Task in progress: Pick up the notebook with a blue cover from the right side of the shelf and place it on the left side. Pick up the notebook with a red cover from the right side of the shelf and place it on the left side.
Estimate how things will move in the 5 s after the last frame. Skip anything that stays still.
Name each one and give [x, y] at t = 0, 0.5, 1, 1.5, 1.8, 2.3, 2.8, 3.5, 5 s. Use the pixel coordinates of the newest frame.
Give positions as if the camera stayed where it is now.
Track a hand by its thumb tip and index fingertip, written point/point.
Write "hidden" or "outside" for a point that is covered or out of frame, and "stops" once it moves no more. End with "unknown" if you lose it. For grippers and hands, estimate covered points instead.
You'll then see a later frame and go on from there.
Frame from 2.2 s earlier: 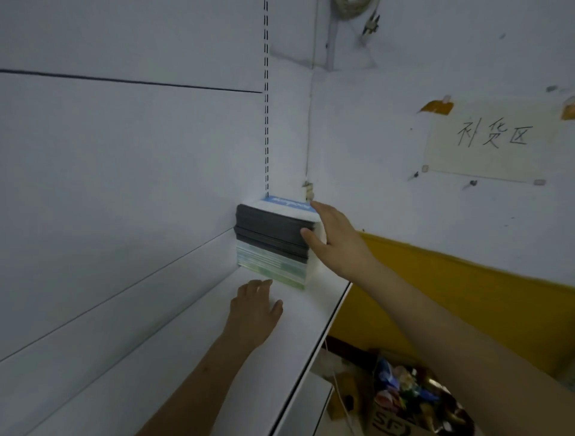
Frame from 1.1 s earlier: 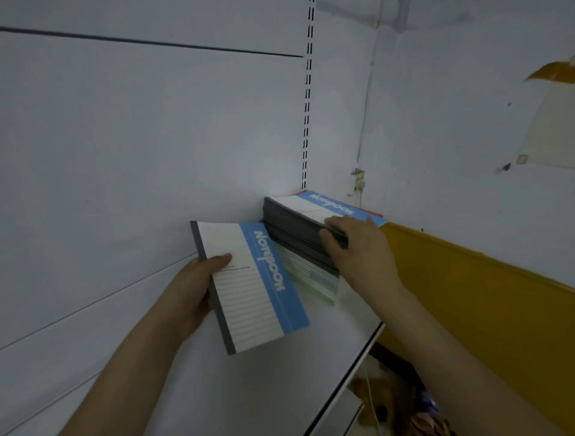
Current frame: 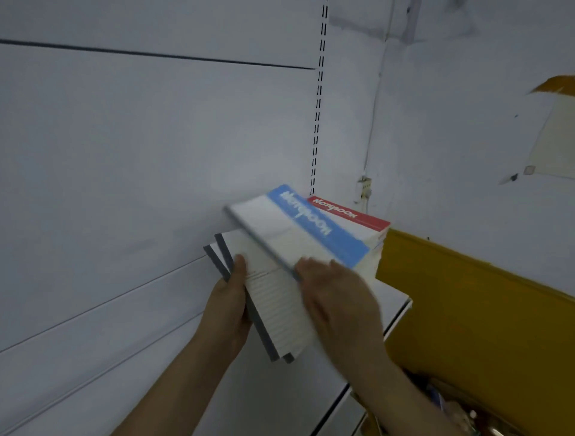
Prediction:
bunch of blue-and-white notebooks: [280, 265] [281, 284] [231, 328] outside hidden hidden hidden hidden hidden
bunch of red-and-white notebooks: [349, 220] [349, 220] [349, 220] hidden hidden hidden hidden hidden [339, 237]
left hand: [243, 252]/[264, 258] [266, 295]/[259, 273] [233, 358]/[214, 347] outside unknown
right hand: [301, 284]/[300, 265] [296, 267]/[309, 237] [243, 278]/[239, 288] [58, 419]/[46, 408] outside unknown

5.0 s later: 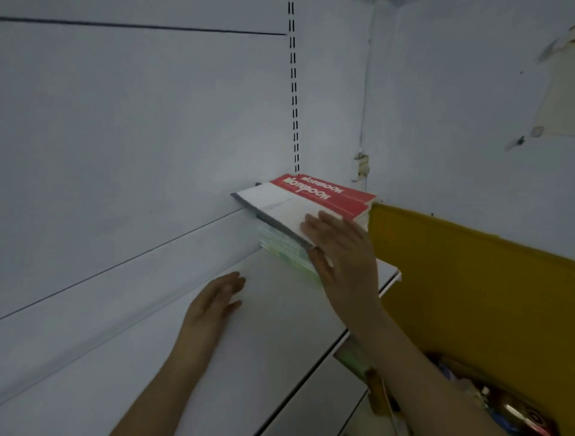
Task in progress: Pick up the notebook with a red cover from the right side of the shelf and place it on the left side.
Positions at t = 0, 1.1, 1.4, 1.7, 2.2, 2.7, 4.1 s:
bunch of red-and-white notebooks: [301, 202] [239, 285] [233, 281] [231, 284] [235, 288] [221, 280] hidden
left hand: [230, 282]/[240, 274] [221, 282]/[231, 276] [187, 267]/[225, 265] [219, 277]/[225, 273] [217, 279]/[227, 277] [213, 277]/[218, 273] unknown
right hand: [310, 240]/[308, 221] [302, 240]/[304, 219] [231, 337]/[230, 319] [286, 227]/[302, 191] [314, 210]/[316, 205] [225, 325]/[226, 301] outside

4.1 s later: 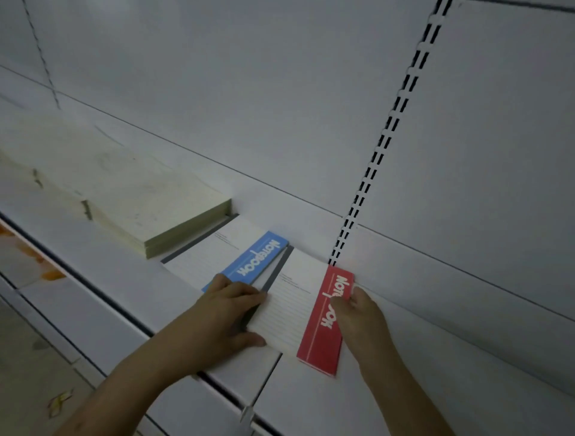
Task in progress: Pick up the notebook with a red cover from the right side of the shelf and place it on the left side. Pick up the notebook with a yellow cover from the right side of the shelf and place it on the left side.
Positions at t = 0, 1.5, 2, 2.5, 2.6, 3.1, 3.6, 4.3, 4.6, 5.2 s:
bunch of red-and-white notebooks: [301, 306] [290, 292] stops
left hand: [267, 335]/[274, 285] outside/[543, 393] outside outside outside outside outside outside outside outside
right hand: [332, 296]/[330, 301] outside unknown

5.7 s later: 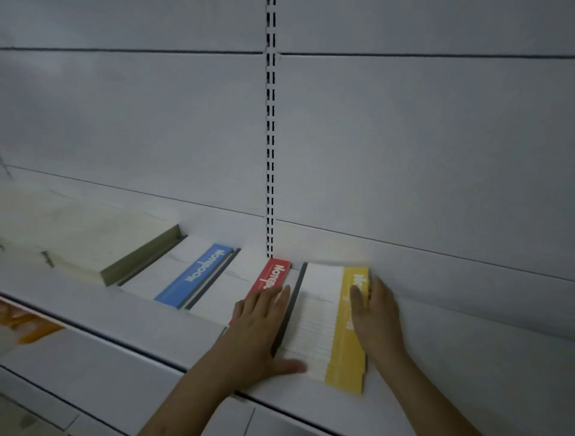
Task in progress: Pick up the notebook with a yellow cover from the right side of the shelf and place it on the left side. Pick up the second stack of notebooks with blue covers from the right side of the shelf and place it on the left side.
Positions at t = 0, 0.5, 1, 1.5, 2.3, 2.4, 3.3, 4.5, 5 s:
bunch of yellow-and-white notebooks: [323, 324] [321, 314] [320, 313] [318, 312] [332, 307] stops
left hand: [311, 361]/[288, 281] [302, 348]/[297, 290] [301, 345]/[289, 288] [297, 346]/[293, 296] [473, 393]/[480, 364] outside outside outside outside
right hand: [354, 290]/[362, 287] [360, 289]/[361, 292] [367, 295]/[353, 294] [364, 297]/[351, 289] outside/[567, 266] outside outside outside outside

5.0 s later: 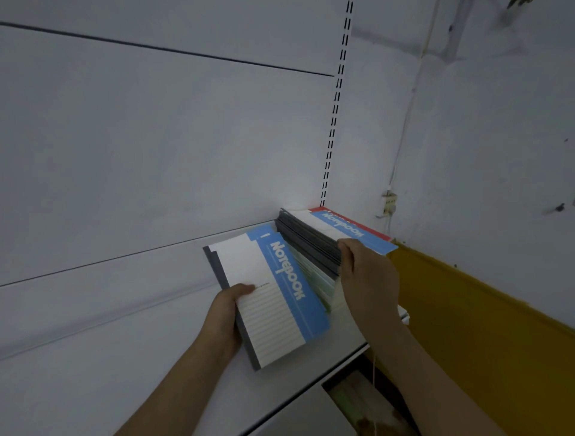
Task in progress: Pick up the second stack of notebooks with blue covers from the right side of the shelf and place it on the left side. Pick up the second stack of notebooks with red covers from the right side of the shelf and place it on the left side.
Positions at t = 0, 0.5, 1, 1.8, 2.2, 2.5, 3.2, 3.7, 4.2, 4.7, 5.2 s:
bunch of blue-and-white notebooks: [267, 295] [257, 278] [269, 292] outside hidden hidden hidden outside stops
bunch of red-and-white notebooks: hidden [337, 228] [337, 228] [337, 228] [337, 228] [337, 228] [337, 228] [337, 228] [337, 228] [337, 228] [258, 264]
left hand: [259, 289]/[263, 286] [253, 278]/[254, 271] [258, 332]/[253, 303] unknown
right hand: [343, 248]/[344, 249] [258, 329]/[255, 313] [282, 272]/[283, 268] outside unknown

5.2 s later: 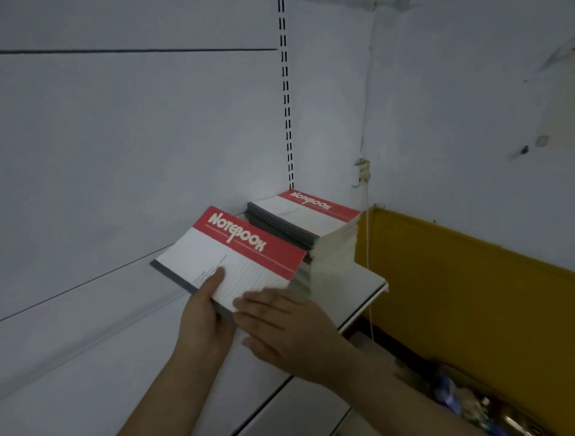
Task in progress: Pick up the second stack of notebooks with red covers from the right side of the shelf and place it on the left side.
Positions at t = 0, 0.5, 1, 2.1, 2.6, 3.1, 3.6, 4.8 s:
bunch of red-and-white notebooks: [232, 263] [235, 300] [228, 299] [174, 307] outside outside outside outside
left hand: [227, 268]/[230, 259] [217, 289]/[227, 285] [213, 300]/[218, 287] [177, 327]/[167, 308] outside unknown
right hand: [245, 332]/[240, 308] [289, 231]/[292, 230] [266, 242]/[284, 214] [180, 252]/[178, 263] outside outside outside [24, 274]/[55, 242]

